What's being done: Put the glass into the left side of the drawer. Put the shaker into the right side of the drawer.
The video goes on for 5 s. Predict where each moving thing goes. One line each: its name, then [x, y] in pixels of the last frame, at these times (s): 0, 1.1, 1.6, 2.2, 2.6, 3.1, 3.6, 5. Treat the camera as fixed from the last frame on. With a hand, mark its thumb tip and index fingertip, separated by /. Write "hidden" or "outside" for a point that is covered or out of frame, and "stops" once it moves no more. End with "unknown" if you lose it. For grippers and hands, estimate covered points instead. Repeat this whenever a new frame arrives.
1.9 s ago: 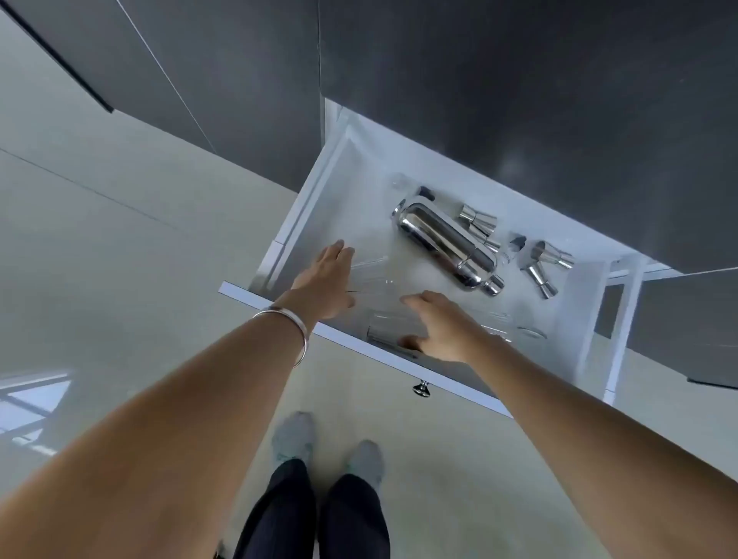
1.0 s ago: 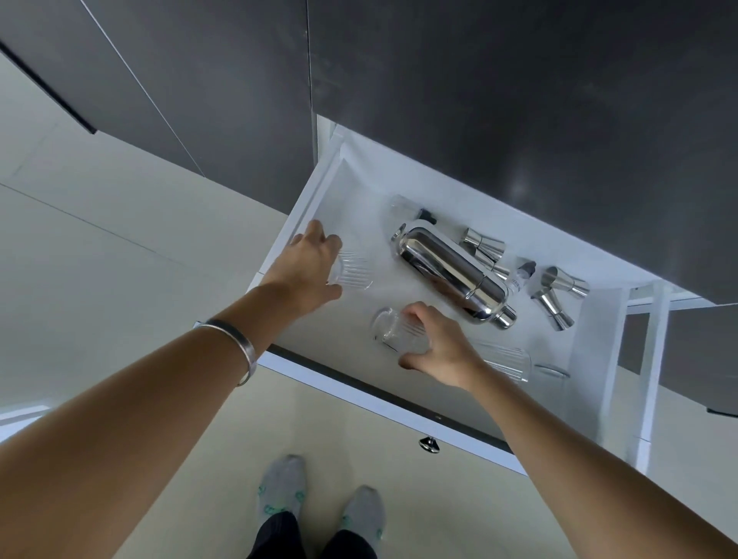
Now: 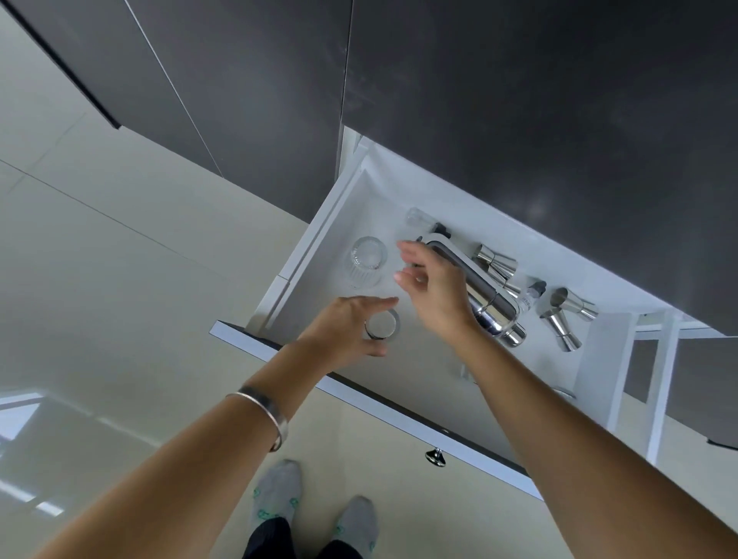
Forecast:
clear ribbed glass: [368, 258] [390, 194] stops
clear ribbed glass: [381, 324] [372, 230] stops
clear ribbed glass with label: [469, 373] [469, 373] [469, 373] [506, 384] [471, 375] [340, 323] [330, 316] [325, 316]
clear ribbed glass: [563, 398] hidden hidden [554, 414] [553, 408] [423, 329] [364, 281] [352, 276]
steel cocktail shaker: [477, 293] [477, 293] [477, 293] [477, 293] [477, 293] [477, 293] [477, 293] [490, 379]
left hand: [388, 354]/[396, 299] [372, 243]/[363, 203] [435, 348]/[440, 309] [479, 391]/[481, 353] [461, 394]/[459, 350] [337, 351]/[344, 305] [324, 335]/[335, 294] [466, 387]/[464, 345]
right hand: [399, 274]/[399, 244] [397, 215]/[391, 193] [521, 379]/[511, 371] [542, 404]/[571, 385] [536, 400]/[556, 385] [400, 347]/[425, 317] [353, 288]/[376, 265] [519, 397]/[506, 341]

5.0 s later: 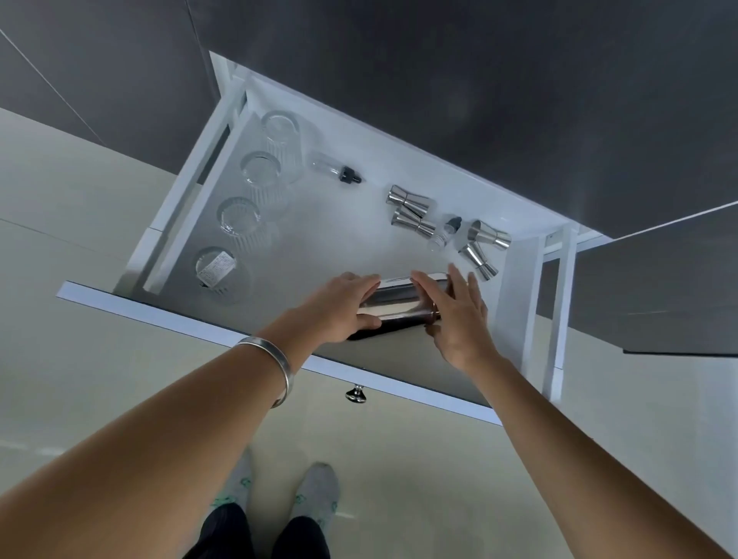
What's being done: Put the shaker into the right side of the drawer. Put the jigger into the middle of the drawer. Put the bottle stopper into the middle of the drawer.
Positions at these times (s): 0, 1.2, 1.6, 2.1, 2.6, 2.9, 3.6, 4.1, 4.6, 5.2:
steel cocktail shaker: [395, 304] [495, 341] [493, 320] stops
steel jigger: [413, 222] [413, 222] [413, 222] [352, 244] [298, 288] [289, 294] stops
steel jigger: [477, 260] [477, 260] [471, 257] [431, 260] [334, 306] stops
steel jigger: [408, 201] [408, 201] [408, 201] [408, 201] [408, 201] [408, 201] [414, 205] [351, 225] [303, 258] [306, 256]
steel jigger: [489, 235] [489, 235] [489, 235] [489, 235] [489, 235] [489, 235] [484, 233] [445, 241] [341, 272] [339, 267]
left hand: [380, 321]/[378, 281] [447, 301]/[445, 278] [390, 240]/[414, 205] [361, 266]/[362, 251] [306, 303]/[314, 280] [302, 315]/[304, 273] [399, 216]/[411, 195] [352, 233]/[353, 216] [302, 271]/[314, 249] [312, 198]/[337, 169]
right hand: [438, 325]/[419, 272] [502, 281]/[490, 270] [486, 264]/[481, 249] [418, 264]/[429, 250] [332, 312]/[331, 300] [344, 318]/[330, 282] [498, 251]/[501, 236] [442, 250]/[447, 234] [342, 280]/[339, 268] [437, 234]/[437, 218]

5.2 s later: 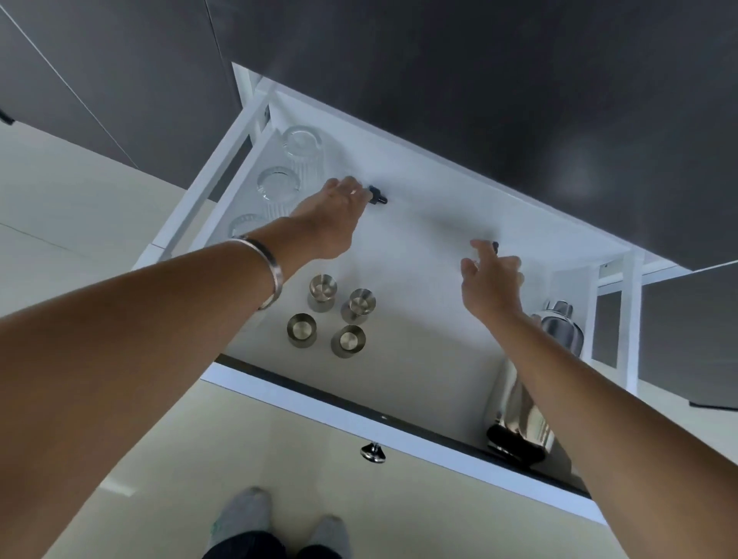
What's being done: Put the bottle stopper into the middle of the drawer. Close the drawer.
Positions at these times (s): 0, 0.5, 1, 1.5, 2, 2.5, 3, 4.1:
clear bottle stopper with black tip: [369, 194] [365, 220] [355, 229] [370, 180] [370, 180] [370, 180] hidden hidden
clear bottle stopper with black tip: [490, 250] [427, 237] [391, 238] [411, 193] [411, 193] [411, 193] hidden hidden
white drawer with metal knob: [386, 300] [386, 300] [386, 300] [386, 300] [404, 296] [422, 260] [437, 220] [450, 179]
left hand: [334, 221]/[363, 191] [353, 227]/[356, 212] [360, 252]/[362, 225] [294, 293]/[283, 251] [248, 385]/[125, 337] [283, 323]/[166, 273] [320, 248]/[250, 198] [370, 197]/[346, 140]
right hand: [473, 264]/[472, 246] [421, 262]/[436, 228] [375, 255]/[389, 234] [440, 345]/[456, 322] [456, 474]/[556, 511] [481, 403]/[590, 443] [504, 321]/[597, 363] [510, 284]/[598, 249]

